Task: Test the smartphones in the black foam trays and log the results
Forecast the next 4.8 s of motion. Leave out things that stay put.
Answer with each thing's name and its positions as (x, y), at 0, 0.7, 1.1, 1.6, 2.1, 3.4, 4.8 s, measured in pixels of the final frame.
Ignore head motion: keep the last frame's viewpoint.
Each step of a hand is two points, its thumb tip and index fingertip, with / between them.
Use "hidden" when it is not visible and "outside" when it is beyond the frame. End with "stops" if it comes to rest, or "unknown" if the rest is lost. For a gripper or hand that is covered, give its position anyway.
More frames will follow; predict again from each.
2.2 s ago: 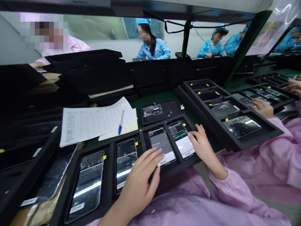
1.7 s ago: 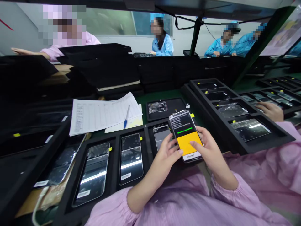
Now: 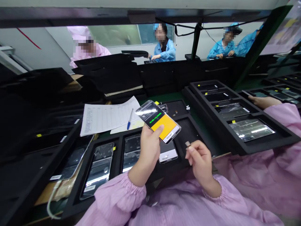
smartphone with colorful test screen: (158, 121) (186, 137) stops
smartphone with gray and white screen: (167, 151) (167, 151) (167, 151) (160, 138) (138, 131) (94, 141) (122, 145)
small metal test plug: (188, 144) (208, 134) (198, 137) (184, 144) (156, 153) (154, 126) hidden
left hand: (167, 124)/(159, 120) (159, 130)/(152, 118) (167, 148)/(156, 132) (160, 135)/(155, 124) (143, 129)/(130, 116) (106, 137)/(96, 141) (122, 146)/(118, 134)
right hand: (188, 145)/(189, 153) (208, 137)/(208, 141) (201, 137)/(202, 142) (183, 146)/(191, 148) (152, 157)/(153, 159) (153, 123)/(160, 133) (145, 172)/(159, 161)

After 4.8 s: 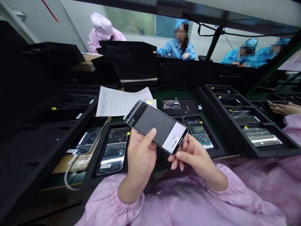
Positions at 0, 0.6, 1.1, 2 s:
smartphone with gray and white screen: (156, 127) (166, 133) (165, 134) (179, 136)
left hand: (156, 127)/(150, 117) (163, 131)/(159, 123) (166, 132)/(161, 125) (179, 129)/(174, 121)
right hand: (175, 154)/(183, 148) (177, 155)/(174, 144) (174, 152)/(172, 146) (207, 136)/(203, 139)

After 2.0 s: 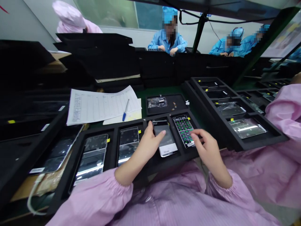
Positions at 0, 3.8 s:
left hand: (162, 131)/(157, 123) (77, 162)/(67, 154)
right hand: (192, 136)/(189, 138) (187, 129)/(188, 125)

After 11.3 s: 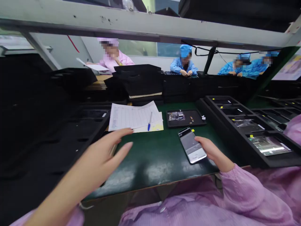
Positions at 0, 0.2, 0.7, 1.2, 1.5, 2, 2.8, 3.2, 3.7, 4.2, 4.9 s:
smartphone with gray and white screen: (192, 145) (198, 143) (199, 141) stops
blue ballpoint pen: (150, 121) (150, 121) (151, 130) (154, 140) (181, 143) (184, 138) (182, 138) stops
pale yellow sticker sheet: (151, 125) (153, 125) (153, 140) (148, 151) stops
right hand: (193, 139)/(193, 142) (199, 137)/(197, 140) (174, 137)/(171, 136) (156, 134)/(156, 137) (169, 138)/(171, 142) (164, 143)/(173, 147) (165, 143)/(174, 148) stops

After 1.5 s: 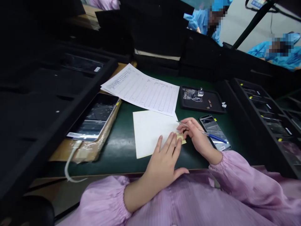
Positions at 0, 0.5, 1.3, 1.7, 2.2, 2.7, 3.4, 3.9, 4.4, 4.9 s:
blue ballpoint pen: (203, 132) (209, 127) (206, 127) stops
right hand: (187, 122)/(186, 127) (177, 125)/(187, 132) (178, 126)/(188, 135) stops

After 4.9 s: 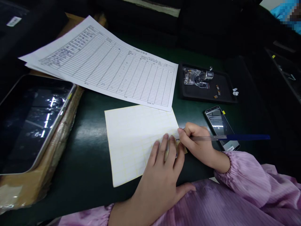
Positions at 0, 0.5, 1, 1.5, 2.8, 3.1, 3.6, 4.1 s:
blue ballpoint pen: (223, 137) (228, 136) (225, 138) (226, 138) (225, 136) (229, 136) stops
right hand: (179, 130)/(192, 142) (182, 128)/(196, 141) (180, 129)/(194, 142) (181, 128)/(195, 142) (181, 130)/(195, 143) (185, 128)/(198, 141) stops

